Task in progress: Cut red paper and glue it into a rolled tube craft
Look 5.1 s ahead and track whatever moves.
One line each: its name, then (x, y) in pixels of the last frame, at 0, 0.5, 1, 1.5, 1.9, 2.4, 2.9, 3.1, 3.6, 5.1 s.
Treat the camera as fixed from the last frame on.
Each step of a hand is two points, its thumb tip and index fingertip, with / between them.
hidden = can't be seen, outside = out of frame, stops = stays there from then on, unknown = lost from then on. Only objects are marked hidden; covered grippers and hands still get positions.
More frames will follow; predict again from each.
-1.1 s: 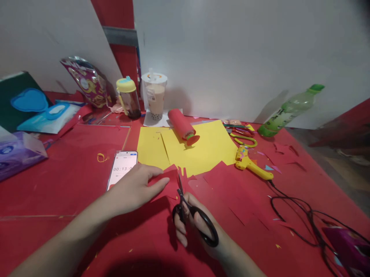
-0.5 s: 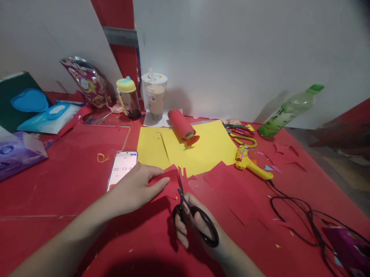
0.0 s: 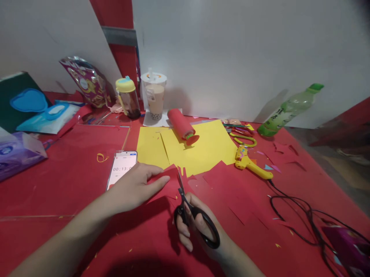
stack of red paper strips: (166, 187) (165, 187) (164, 187) (163, 188) (165, 192) (166, 192) (166, 192) (166, 192) (166, 192) (170, 195)
left hand: (169, 178)/(152, 188) (170, 177)/(151, 187) (169, 176)/(152, 188) (169, 177)/(152, 189) (171, 183)/(153, 193) (172, 183)/(153, 191) (173, 182)/(154, 192) (172, 182)/(153, 191) (173, 182)/(153, 190) (175, 185)/(155, 194)

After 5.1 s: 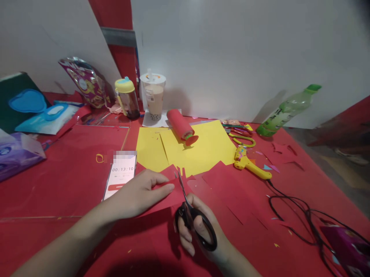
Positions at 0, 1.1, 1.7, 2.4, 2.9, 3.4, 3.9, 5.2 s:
black-handled scissors: (188, 210) (203, 194) (206, 196) (212, 196) (212, 195) (205, 197) (205, 196) (202, 193)
stack of red paper strips: (169, 196) (172, 199) (179, 199) (179, 186) (177, 189) (176, 192) (176, 190) (177, 187)
left hand: (174, 186)/(154, 195) (175, 188)/(157, 197) (176, 197)/(163, 204) (162, 177)/(159, 171) (162, 179)/(156, 171) (164, 183)/(157, 174) (166, 169)/(161, 171) (153, 198)/(154, 203)
right hand: (198, 217)/(189, 214) (208, 200)/(198, 198) (188, 198)/(204, 195) (194, 193)/(211, 192) (195, 192)/(208, 192) (189, 196)/(204, 195) (189, 196)/(204, 195) (191, 192)/(206, 190)

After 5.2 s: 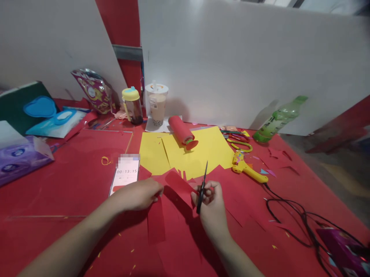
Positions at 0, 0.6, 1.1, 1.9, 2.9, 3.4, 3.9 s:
black-handled scissors: (202, 191) (190, 192) (203, 183) (205, 187) stops
stack of red paper strips: (179, 187) (171, 199) (153, 213) (140, 214) (139, 213) (144, 215) (174, 196)
left hand: (156, 197)/(157, 202) (164, 185)/(164, 191) (150, 193)/(153, 199) (147, 188)/(144, 194) (147, 188)/(143, 193) (153, 188)/(150, 195) (165, 187)/(166, 187)
right hand: (192, 192)/(205, 190) (187, 197)/(195, 195) (206, 187)/(208, 184) (165, 245)/(158, 221) (182, 202)/(175, 206) (199, 183)/(201, 170) (188, 195)/(187, 190)

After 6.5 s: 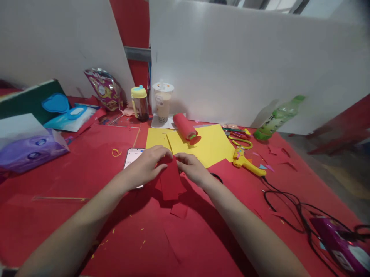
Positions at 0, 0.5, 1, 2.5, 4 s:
stack of red paper strips: (170, 178) (197, 154) (238, 154) (206, 187) (200, 189)
smartphone: (133, 162) (133, 162) (136, 157) (123, 150) (117, 146)
left hand: (165, 163)/(171, 161) (173, 162)/(176, 148) (153, 169)/(145, 146) (127, 141)/(110, 133) (149, 156)/(142, 143)
right hand: (173, 160)/(168, 164) (202, 149)/(202, 152) (241, 146)/(240, 150) (208, 173)/(209, 181) (203, 175)/(201, 178)

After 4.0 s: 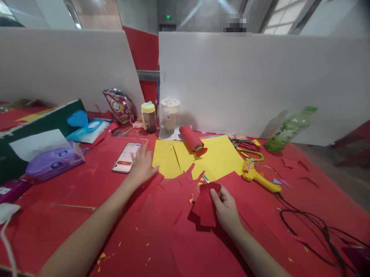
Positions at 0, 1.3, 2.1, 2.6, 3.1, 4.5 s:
stack of red paper strips: (207, 204) (225, 182) (225, 184) (224, 184) (206, 203) (202, 201)
jagged red paper offcut: (188, 180) (193, 180) (191, 173) (171, 164) (167, 171) (150, 154)
left hand: (156, 167)/(150, 154) (188, 199)/(200, 194) (181, 176)/(186, 180) (167, 170)/(171, 171) (188, 211)/(192, 188) (173, 167)/(171, 157)
right hand: (210, 189)/(208, 192) (231, 172)/(229, 177) (232, 173)/(230, 177) (230, 174)/(230, 179) (207, 191)/(205, 195) (200, 196)/(196, 201)

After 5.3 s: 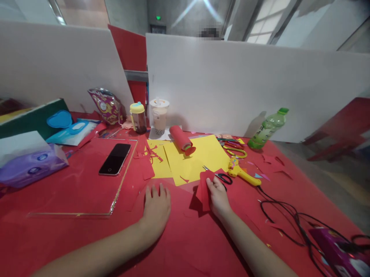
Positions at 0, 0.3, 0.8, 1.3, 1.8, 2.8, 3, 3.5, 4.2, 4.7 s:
stack of red paper strips: (205, 189) (212, 187) (215, 185) (215, 185) (213, 186) (210, 187) (207, 187) (201, 191) (200, 190) (191, 192)
rolled red paper tube: (181, 139) (181, 139) (181, 139) (181, 139) (181, 139) (181, 139) (181, 139) (183, 141) (164, 151) (161, 158)
large red paper sheet: (182, 229) (183, 229) (182, 221) (179, 223) (178, 223) (174, 219) stops
left hand: (169, 203)/(169, 189) (172, 213)/(173, 188) (161, 174)/(162, 176) outside/(206, 231) outside/(223, 257) (153, 162)/(150, 153) (157, 163)/(152, 153) (184, 138)/(182, 135) (170, 153)/(162, 142) (162, 165)/(157, 152)
right hand: (206, 178)/(206, 179) (213, 176)/(215, 180) (220, 175)/(219, 174) (219, 175)/(218, 176) (217, 175)/(217, 175) (214, 175)/(215, 180) (212, 177)/(215, 185) (205, 178)/(212, 188) (203, 179)/(208, 183) (191, 181)/(192, 180)

